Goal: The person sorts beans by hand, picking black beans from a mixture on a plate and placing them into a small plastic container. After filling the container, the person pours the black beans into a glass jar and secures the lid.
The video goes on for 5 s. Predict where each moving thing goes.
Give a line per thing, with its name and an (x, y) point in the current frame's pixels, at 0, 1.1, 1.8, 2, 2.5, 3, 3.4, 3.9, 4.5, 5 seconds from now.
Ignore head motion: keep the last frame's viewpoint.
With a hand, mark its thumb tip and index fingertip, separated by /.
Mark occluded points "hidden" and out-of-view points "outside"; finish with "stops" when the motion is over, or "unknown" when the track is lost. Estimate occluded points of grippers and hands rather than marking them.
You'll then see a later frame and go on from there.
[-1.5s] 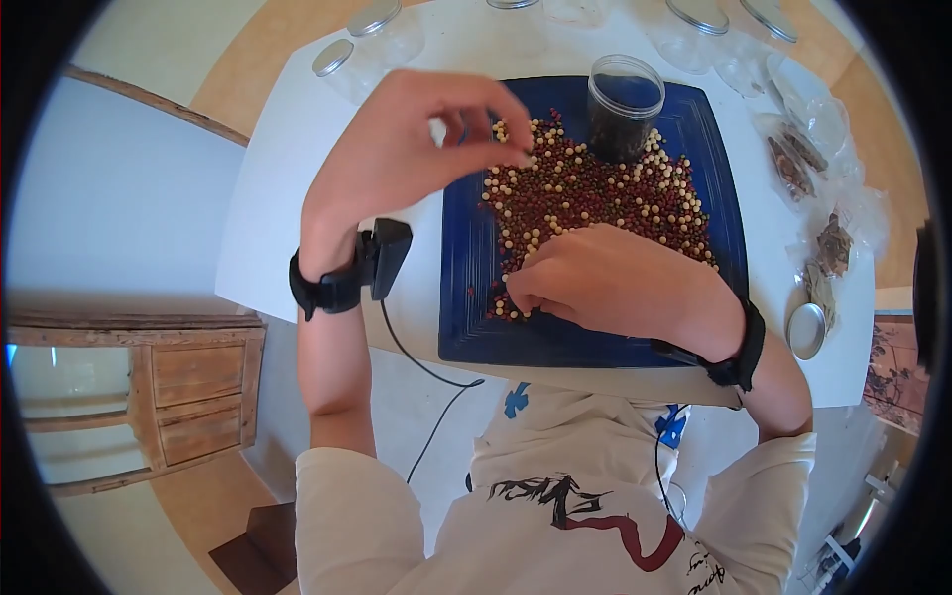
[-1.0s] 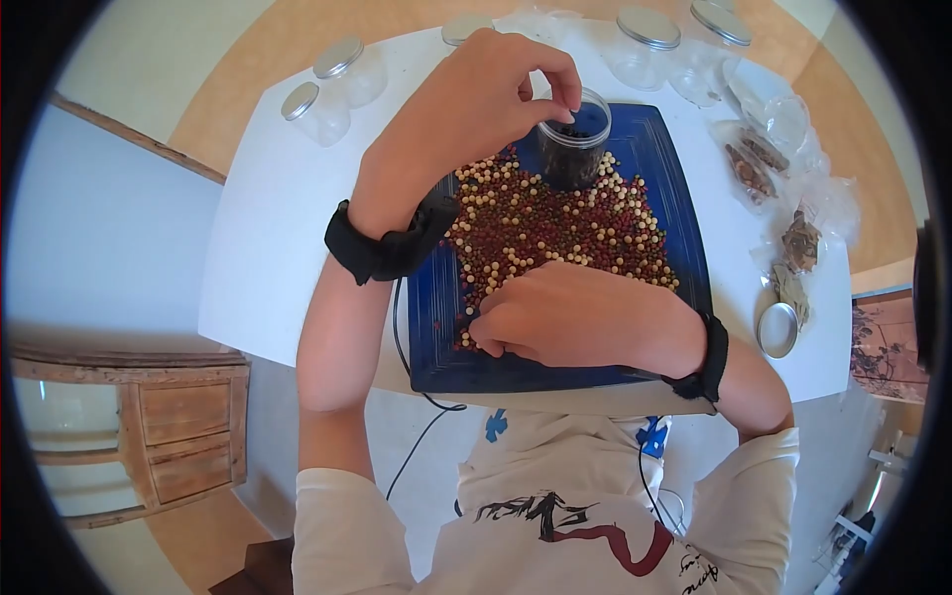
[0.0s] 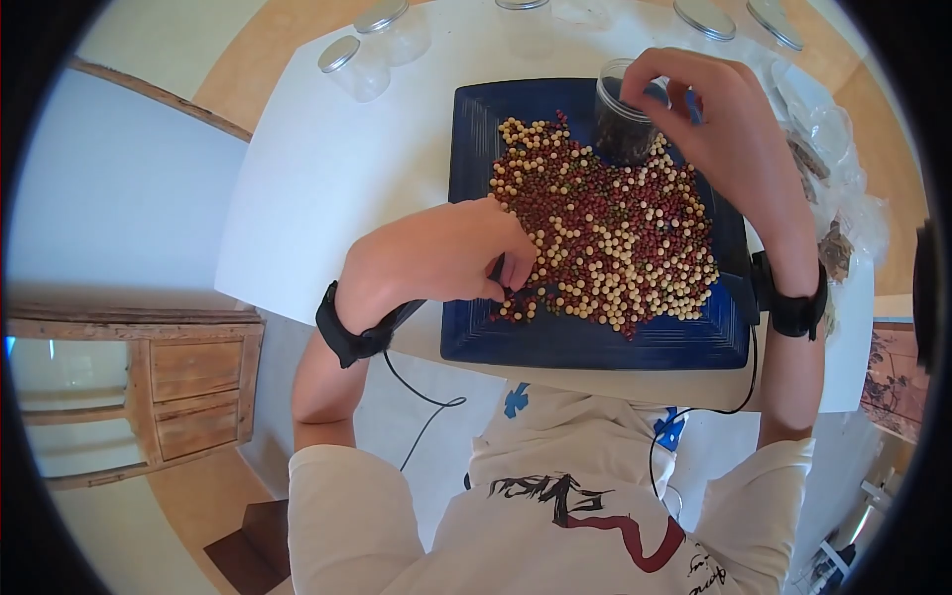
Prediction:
left hand: (497, 294)/(507, 281) (507, 204)/(521, 185) (625, 94)/(623, 83) (624, 92)/(621, 80) (562, 143)/(572, 124) (489, 292)/(504, 281) (497, 249)/(509, 243) (633, 77)/(639, 67) (612, 80)/(617, 67) (503, 286)/(517, 271)
right hand: (645, 100)/(643, 88) (555, 296)/(531, 294) (554, 301)/(556, 296) (575, 269)/(564, 269) (668, 88)/(664, 74) (651, 90)/(653, 75) (550, 304)/(541, 301) (536, 320)/(526, 316) (583, 276)/(575, 276) (654, 86)/(658, 77)

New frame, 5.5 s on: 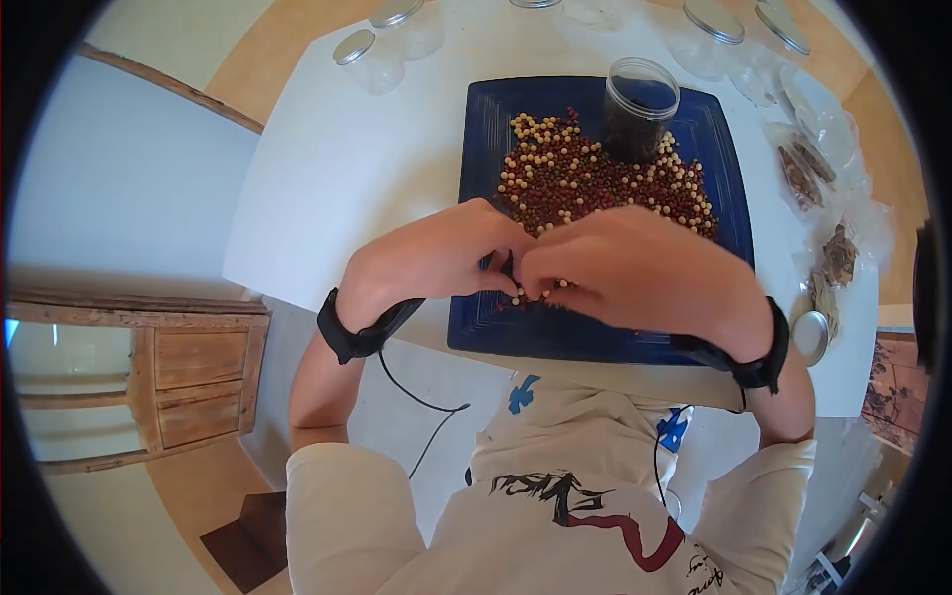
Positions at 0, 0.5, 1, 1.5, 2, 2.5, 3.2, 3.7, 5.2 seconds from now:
clear plastic jar of black beans: (638, 112) (638, 112) (638, 112) (638, 112) (638, 112) (638, 112) (638, 112) (638, 112) (554, 87)
left hand: (509, 283)/(521, 277) (499, 187)/(504, 169) (488, 132)/(494, 125) (450, 77)/(462, 53) (386, 98)/(394, 79) (371, 148)/(376, 130) (391, 122)/(392, 112) (665, 73)/(663, 53) (562, 55)/(531, 29)
right hand: (561, 293)/(548, 286) (544, 306)/(533, 308) (581, 269)/(571, 262) (664, 87)/(667, 79) (671, 98)/(671, 84) (670, 125)/(665, 110) (686, 133)/(686, 115) (710, 129)/(704, 114) (756, 137)/(753, 129)

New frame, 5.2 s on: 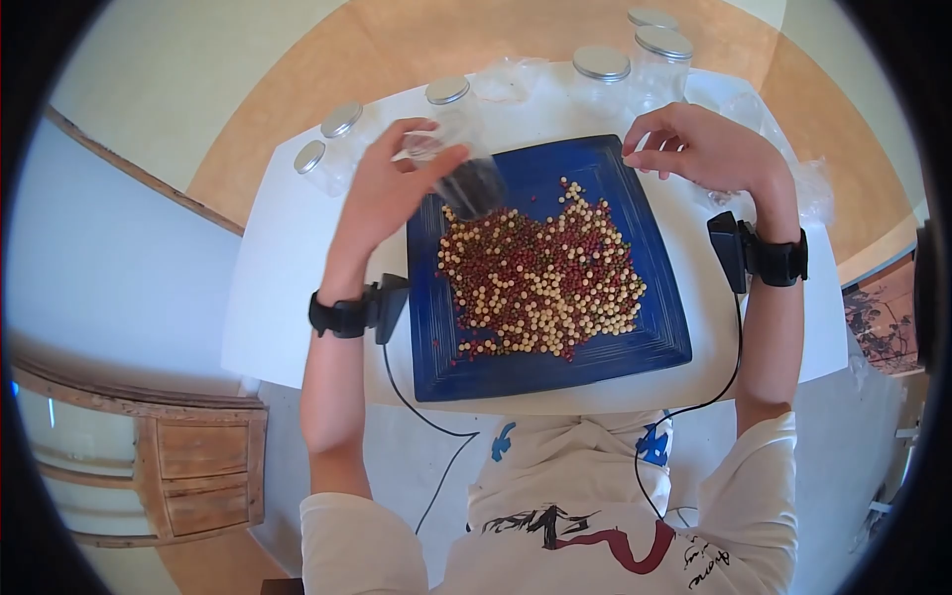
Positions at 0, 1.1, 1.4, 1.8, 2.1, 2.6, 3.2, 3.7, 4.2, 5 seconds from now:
clear plastic jar of black beans: (461, 176) (367, 239) stops
left hand: (457, 151)/(436, 131) (430, 274)/(410, 205) (438, 282)/(442, 219) (481, 327)/(489, 243) (508, 277)/(519, 237) (510, 315)/(502, 219) (521, 241)/(536, 223) (477, 343)/(485, 247) (525, 257)/(536, 230) (506, 295)/(514, 234)
right hand: (628, 163)/(633, 155) (549, 277)/(518, 263) (584, 305)/(545, 235) (580, 322)/(543, 232) (548, 260)/(530, 245) (622, 276)/(583, 221) (565, 242)/(554, 226) (636, 339)/(620, 272) (562, 268)/(552, 253) (550, 284)/(524, 247)

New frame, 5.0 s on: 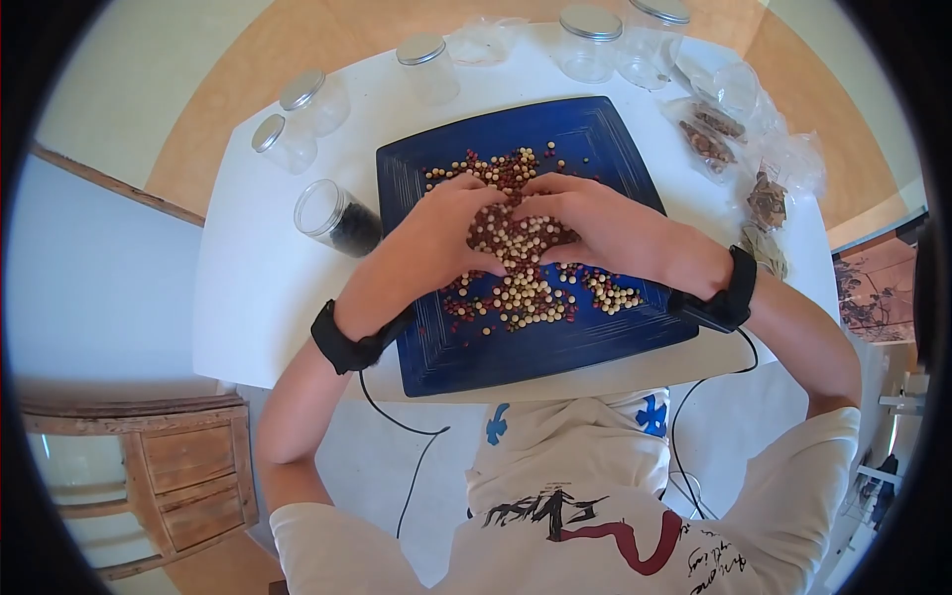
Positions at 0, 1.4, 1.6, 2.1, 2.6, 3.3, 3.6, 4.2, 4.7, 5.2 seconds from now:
clear plastic jar of black beans: (338, 219) (338, 219) (338, 219) (338, 219) (338, 219) (338, 219) (413, 231) (488, 296) (524, 327) (534, 355)
silver metal lid: hidden (741, 275) (741, 275) (752, 284) (760, 289) (606, 218) (416, 205) (485, 302) (552, 335) (575, 352)
pile of mixed beans: (518, 242) (509, 244) (522, 244) (543, 241) (457, 238) stops
left hand: (498, 271)/(504, 202) (501, 382)/(464, 296) (516, 423)/(489, 347) (502, 366)/(502, 281) (465, 350)/(472, 249) (360, 232)/(319, 184) (448, 270)/(407, 172) (528, 318)/(529, 247) (554, 337)/(563, 305) (568, 338)/(588, 355)
right hand: (547, 257)/(518, 217) (630, 296)/(614, 274) (636, 335)/(621, 314) (676, 293)/(657, 258) (750, 326)/(756, 257) (638, 249)/(594, 144) (503, 216)/(426, 129) (579, 288)/(481, 243) (626, 318)/(543, 267) (650, 318)/(573, 297)

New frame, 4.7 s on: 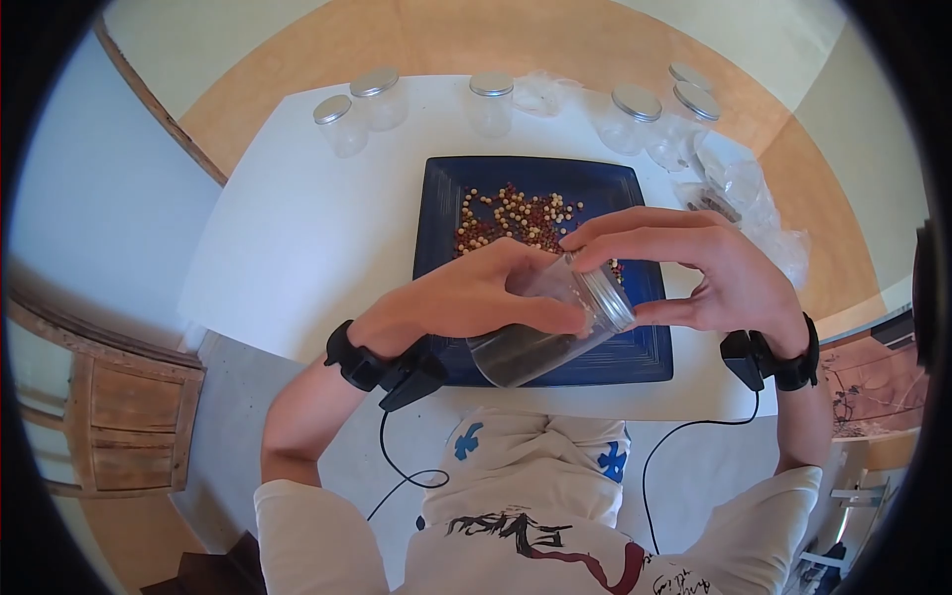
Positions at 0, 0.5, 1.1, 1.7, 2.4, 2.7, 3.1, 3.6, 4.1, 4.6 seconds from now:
clear plastic jar of black beans: (546, 324) (559, 339) (600, 343) (601, 324) (631, 366) (646, 406) (626, 293) (609, 315) (604, 338) (624, 292)
silver metal lid: (605, 293) (624, 300) (679, 278) (654, 287) (769, 328) (807, 367) (677, 266) (679, 249) (689, 265) (665, 252)
left hand: (578, 326)/(578, 314) (598, 318)/(600, 348) (629, 301)/(652, 315) (635, 337)/(617, 261) (677, 372)/(680, 314) (658, 373)/(710, 400) (641, 331)/(634, 255) (653, 335)/(641, 282) (651, 331)/(653, 302) (642, 335)/(630, 276)
right hand: (631, 326)/(585, 268) (649, 328)/(608, 287) (648, 284)/(558, 254) (622, 265)/(561, 245) (704, 303)/(607, 286) (761, 389)/(611, 343) (645, 245)/(596, 201) (667, 251)/(586, 194) (658, 279)/(573, 262) (632, 251)/(578, 185)

